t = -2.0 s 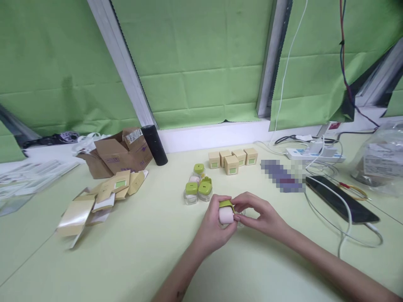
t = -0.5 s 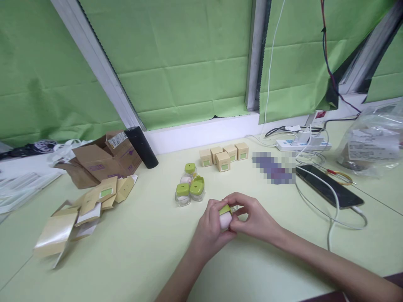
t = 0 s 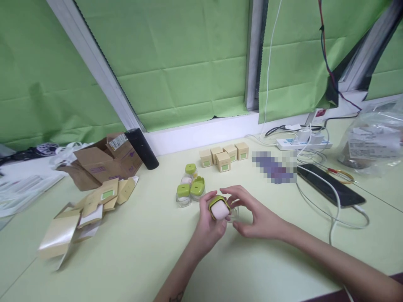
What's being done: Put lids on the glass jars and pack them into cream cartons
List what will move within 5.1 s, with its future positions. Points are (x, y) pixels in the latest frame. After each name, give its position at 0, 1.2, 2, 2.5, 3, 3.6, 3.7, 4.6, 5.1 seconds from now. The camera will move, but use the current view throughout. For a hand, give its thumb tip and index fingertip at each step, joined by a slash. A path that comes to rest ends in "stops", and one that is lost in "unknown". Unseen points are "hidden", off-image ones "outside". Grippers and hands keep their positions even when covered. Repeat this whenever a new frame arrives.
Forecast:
green jar lid with pale pink insert: (219, 206) (233, 199) (229, 212) (229, 211) (231, 212) (244, 179) (243, 183) (245, 179) (245, 177)
clear glass jar: (234, 216) (228, 218) (227, 221) (229, 218) (230, 219) (236, 183) (234, 187) hidden hidden
cream carton with green label: (60, 232) (60, 232) (60, 232) (60, 232) (121, 209) (238, 222) (239, 227) (221, 200) (231, 206)
left hand: (228, 219)/(217, 195) (231, 233)/(227, 200) (233, 232)/(227, 202) (96, 213)/(52, 217) (125, 222)/(104, 205) (216, 215)/(226, 212) (218, 219)/(227, 214) (222, 215)/(208, 194) (231, 229)/(213, 191)
right hand: (236, 223)/(221, 193) (236, 203)/(227, 192) (233, 220)/(223, 207) (230, 222)/(224, 207) (232, 227)/(224, 207) (241, 184)/(239, 168) (240, 189)/(238, 173) (245, 181)/(234, 175) (242, 182)/(239, 185)

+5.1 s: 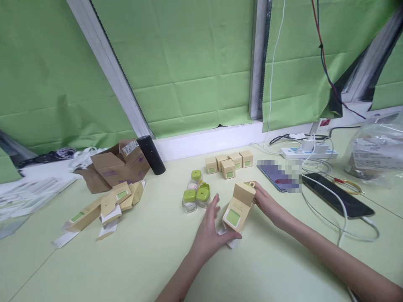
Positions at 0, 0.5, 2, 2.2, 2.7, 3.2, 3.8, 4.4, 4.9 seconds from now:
cream carton with green label: (237, 211) (236, 214) (220, 206) stops
left hand: (237, 235)/(218, 197) (239, 237)/(232, 209) (216, 207)/(222, 201) (216, 207)/(219, 206) (217, 207)/(222, 206) (220, 210)/(222, 203) (220, 211)/(223, 203) (221, 212)/(221, 205) (225, 216)/(222, 207)
right hand: (247, 189)/(244, 192) (242, 192)/(239, 196) (232, 241)/(229, 231) (230, 238)/(227, 227) (232, 232)/(222, 226) (234, 220)/(227, 215) (233, 224)/(231, 221) (232, 222)/(230, 209) (232, 219)/(227, 209)

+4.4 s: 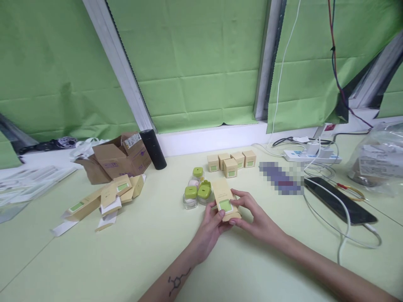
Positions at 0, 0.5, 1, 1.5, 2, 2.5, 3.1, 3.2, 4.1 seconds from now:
cream carton with green label: (225, 203) (226, 203) (234, 213) (233, 212) (235, 216) (236, 218) (243, 167) stops
left hand: (223, 210)/(223, 203) (227, 213)/(223, 205) (231, 223)/(221, 200) (232, 222)/(228, 203) (233, 224)/(227, 203) (233, 225)/(231, 206) (197, 197)/(190, 185) (196, 197)/(190, 185) (119, 220)/(105, 216)
right hand: (233, 220)/(232, 207) (234, 217)/(229, 207) (239, 210)/(233, 199) (238, 205)/(233, 199) (237, 206)/(233, 202) (236, 207)/(232, 202) (248, 169)/(245, 158) (254, 171)/(251, 159) (239, 209)/(237, 213)

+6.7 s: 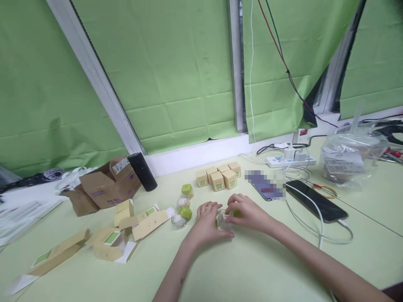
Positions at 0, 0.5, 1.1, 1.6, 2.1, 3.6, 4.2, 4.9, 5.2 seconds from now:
green jar lid: (237, 214) (244, 214) (214, 215) (220, 222) (224, 225) (235, 201) (235, 210) (229, 211) (229, 211)
clear glass jar: (225, 220) hidden hidden (224, 211) (224, 211) (225, 221) (221, 207) (215, 196) (215, 203)
pale pink rounded insert: hidden hidden hidden hidden hidden (225, 221) (222, 207) (246, 192) (242, 191)
left hand: (233, 237)/(224, 205) (249, 224)/(250, 212) (207, 210)/(215, 211) (217, 217)/(226, 221) (221, 220)/(228, 222) (223, 225)/(224, 218) (220, 216)/(223, 196) (216, 204)/(214, 191) (225, 210)/(217, 191)
right hand: (228, 218)/(227, 217) (247, 179)/(245, 179) (224, 216)/(219, 207) (224, 223)/(220, 227) (228, 225)/(224, 231) (231, 212)/(234, 194) (246, 217)/(228, 200) (245, 186)/(242, 182) (243, 184)/(238, 184)

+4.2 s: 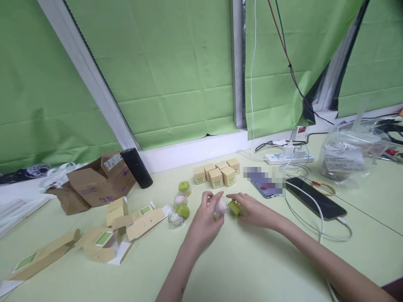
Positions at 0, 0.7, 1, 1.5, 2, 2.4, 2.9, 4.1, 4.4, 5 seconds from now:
green jar lid: (234, 208) (229, 210) (229, 210) (226, 201) (218, 219) (223, 225) (218, 223) (223, 226) (220, 219) (221, 220)
clear glass jar: (220, 206) (213, 194) (213, 201) (212, 203) stops
pale pink rounded insert: (221, 206) (246, 190) (242, 189) (247, 179) (224, 215) (223, 222) (217, 219) (225, 225) (229, 220) (228, 221)
left hand: (219, 215)/(223, 195) (215, 202)/(212, 189) (225, 208)/(215, 189) (223, 191)/(224, 196) (215, 209)/(222, 206) (217, 212)/(226, 207) (219, 215)/(222, 210) (216, 213)/(226, 217) (227, 220)/(228, 207) (229, 225)/(227, 207)
right hand: (245, 215)/(227, 199) (245, 184)/(242, 180) (243, 182)/(238, 182) (244, 183)/(248, 174) (224, 222)/(216, 209) (221, 230)/(216, 217) (231, 224)/(217, 213) (223, 233)/(216, 217) (229, 228)/(217, 215) (231, 227)/(218, 221)

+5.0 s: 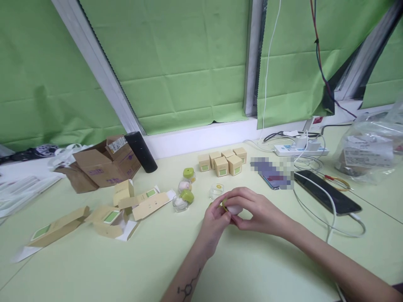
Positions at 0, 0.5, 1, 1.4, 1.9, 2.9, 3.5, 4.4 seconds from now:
green jar lid: (226, 207) (229, 213) (228, 209) (225, 207) (226, 209) (234, 184) (239, 186) (235, 195)
clear glass jar: (217, 192) (217, 192) (217, 192) (217, 192) (217, 192) (215, 193) (230, 200) (234, 204)
pale pink rounded insert: (234, 209) (236, 214) (238, 219) (225, 217) (228, 220) (239, 191) hidden hidden
left hand: (235, 213)/(233, 194) (236, 231)/(237, 206) (236, 229)/(236, 203) (239, 216)/(229, 204) (240, 225)/(229, 206) (221, 202)/(212, 194) (221, 201)/(229, 185) (157, 207)/(152, 200)
right hand: (236, 214)/(224, 208) (237, 225)/(226, 221) (238, 223)/(228, 217) (241, 223)/(222, 200) (239, 220)/(225, 204) (234, 198)/(236, 181) (239, 198)/(233, 176) (234, 205)/(228, 192)

